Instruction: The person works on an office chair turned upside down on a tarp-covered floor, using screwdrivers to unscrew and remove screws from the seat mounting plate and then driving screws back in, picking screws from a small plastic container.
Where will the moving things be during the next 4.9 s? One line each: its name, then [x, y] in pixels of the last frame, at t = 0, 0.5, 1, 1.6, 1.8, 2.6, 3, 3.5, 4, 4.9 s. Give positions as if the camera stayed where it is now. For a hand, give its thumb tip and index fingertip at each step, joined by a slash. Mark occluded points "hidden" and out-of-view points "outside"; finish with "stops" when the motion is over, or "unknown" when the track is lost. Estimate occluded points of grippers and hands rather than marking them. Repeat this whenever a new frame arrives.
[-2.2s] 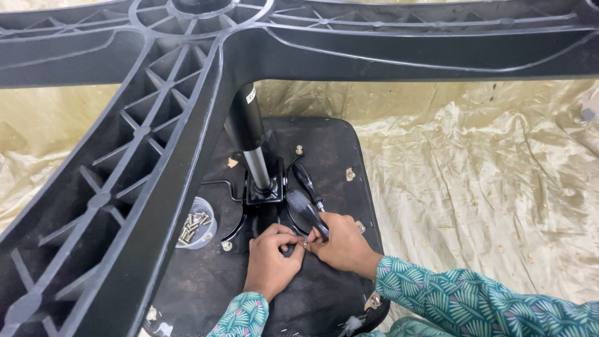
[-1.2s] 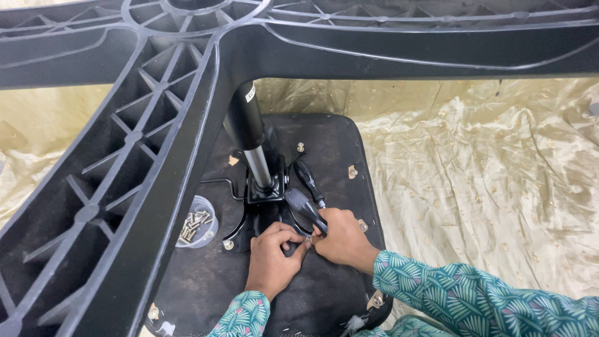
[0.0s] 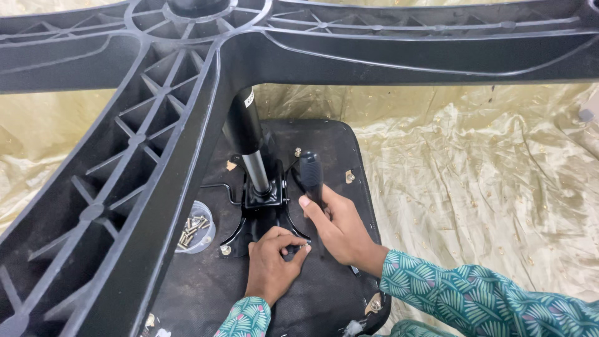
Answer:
black-handled Phillips screwdriver: [314, 192] [305, 200] [295, 208] [298, 209] [306, 213] [303, 197] [309, 222] [312, 218] [306, 224] [306, 222]
right hand: [304, 202]/[305, 207] [291, 215]/[294, 212] [284, 224]/[290, 216] [290, 231]/[288, 223] [296, 233]/[289, 225] [293, 220]/[297, 209] [311, 249]/[317, 241] [305, 248]/[313, 240] [309, 241]/[319, 241] [307, 239]/[314, 237]

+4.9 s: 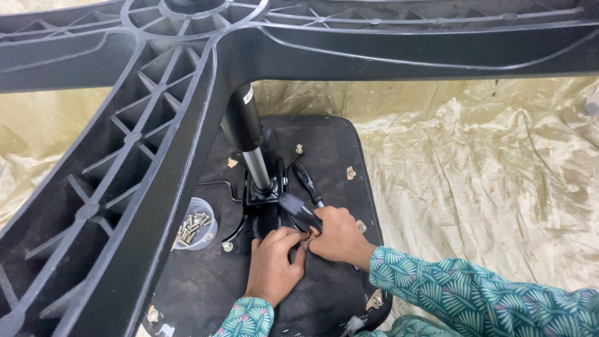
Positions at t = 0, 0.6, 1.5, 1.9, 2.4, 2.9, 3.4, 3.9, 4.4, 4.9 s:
black-handled Phillips screwdriver: [309, 218] [314, 207] [302, 200] [294, 205] [318, 190] [312, 216] [310, 215] [313, 212] [310, 197] [308, 195]
right hand: [310, 235]/[317, 233] [308, 219]/[316, 221] [293, 219]/[292, 210] [287, 226]/[295, 216] [312, 202]/[314, 197] [307, 245]/[314, 235] [311, 233]/[318, 228] [314, 235]/[319, 229] [302, 207]/[303, 211] [300, 212]/[292, 202]

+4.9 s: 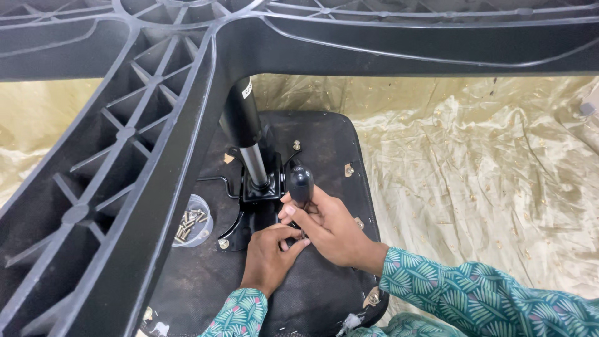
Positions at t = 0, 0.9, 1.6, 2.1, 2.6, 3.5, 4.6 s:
black-handled Phillips screwdriver: [301, 194] [302, 190] [301, 194] [311, 202] [295, 196] [288, 206] [302, 204]
right hand: [293, 211]/[285, 200] [283, 218]/[290, 202] [291, 219]/[296, 200] [292, 221]/[300, 211] [293, 220]/[286, 200] [284, 222]/[290, 211] [287, 225]/[292, 206]

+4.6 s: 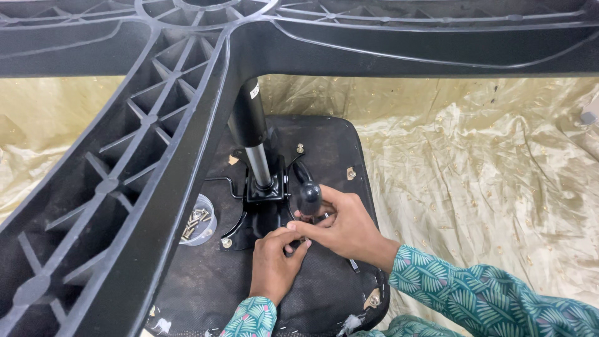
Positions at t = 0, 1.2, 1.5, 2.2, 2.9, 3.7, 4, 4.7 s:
black-handled Phillips screwdriver: [309, 206] [314, 199] [314, 195] [309, 195] [302, 202] [305, 218] [314, 232] [314, 232]
black-handled flathead screwdriver: [304, 176] [304, 176] [304, 176] [304, 176] [304, 176] [304, 176] [310, 203] [322, 196]
left hand: [309, 243]/[302, 235] [307, 244]/[304, 232] [306, 247]/[303, 232] [307, 243]/[302, 230] [305, 240]/[301, 231] [303, 244]/[302, 221] [303, 246]/[302, 219] [304, 246]/[305, 232]
right hand: [295, 226]/[300, 208] [294, 222]/[303, 211] [306, 215]/[299, 202] [296, 218]/[302, 205] [293, 219]/[303, 208] [302, 228]/[313, 199] [320, 203]/[332, 188] [328, 198]/[333, 187]

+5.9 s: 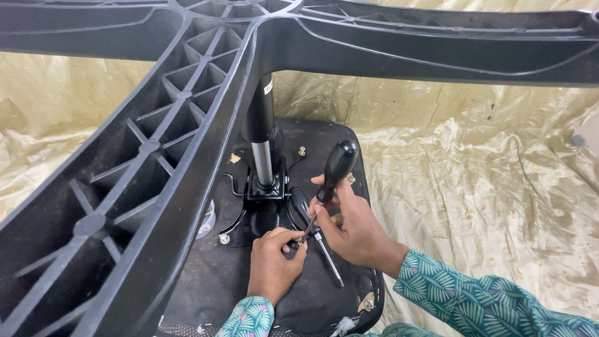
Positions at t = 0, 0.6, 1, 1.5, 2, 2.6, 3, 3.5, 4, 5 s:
black-handled flathead screwdriver: [325, 194] [312, 192] [312, 195] [332, 189] [388, 174] [389, 186] [381, 178] [380, 180] [397, 185] [410, 263]
left hand: [304, 246]/[302, 238] [308, 245]/[302, 238] [306, 247]/[301, 239] [321, 238]/[317, 231] [360, 230]/[359, 221] [357, 232]/[356, 230] [358, 226]/[355, 225] [358, 226]/[356, 225] [360, 230]/[360, 225] [366, 300]/[362, 295]
right hand: [319, 210]/[317, 177] [306, 212]/[309, 195] [300, 216]/[300, 183] [319, 202]/[319, 179] [369, 188]/[376, 165] [371, 199]/[378, 179] [374, 191]/[371, 175] [366, 189]/[373, 172] [384, 188]/[390, 175] [399, 266]/[390, 250]

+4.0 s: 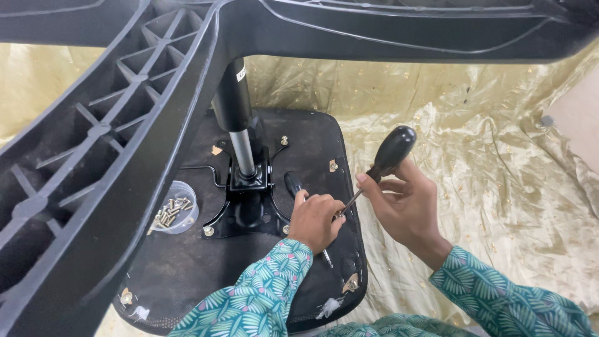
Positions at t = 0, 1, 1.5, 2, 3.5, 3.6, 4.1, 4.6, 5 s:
black-handled flathead screwdriver: [375, 173] [382, 242] [375, 251] [375, 250] outside outside outside outside outside
left hand: [342, 219]/[342, 214] [347, 288]/[343, 283] [347, 288]/[343, 284] [346, 289]/[341, 285] [74, 333]/[72, 317] [69, 336]/[67, 321] [67, 328]/[73, 321] stops
right hand: [365, 176]/[371, 164] [379, 255]/[369, 239] [364, 272]/[369, 254] [366, 262]/[363, 246] outside outside outside outside outside

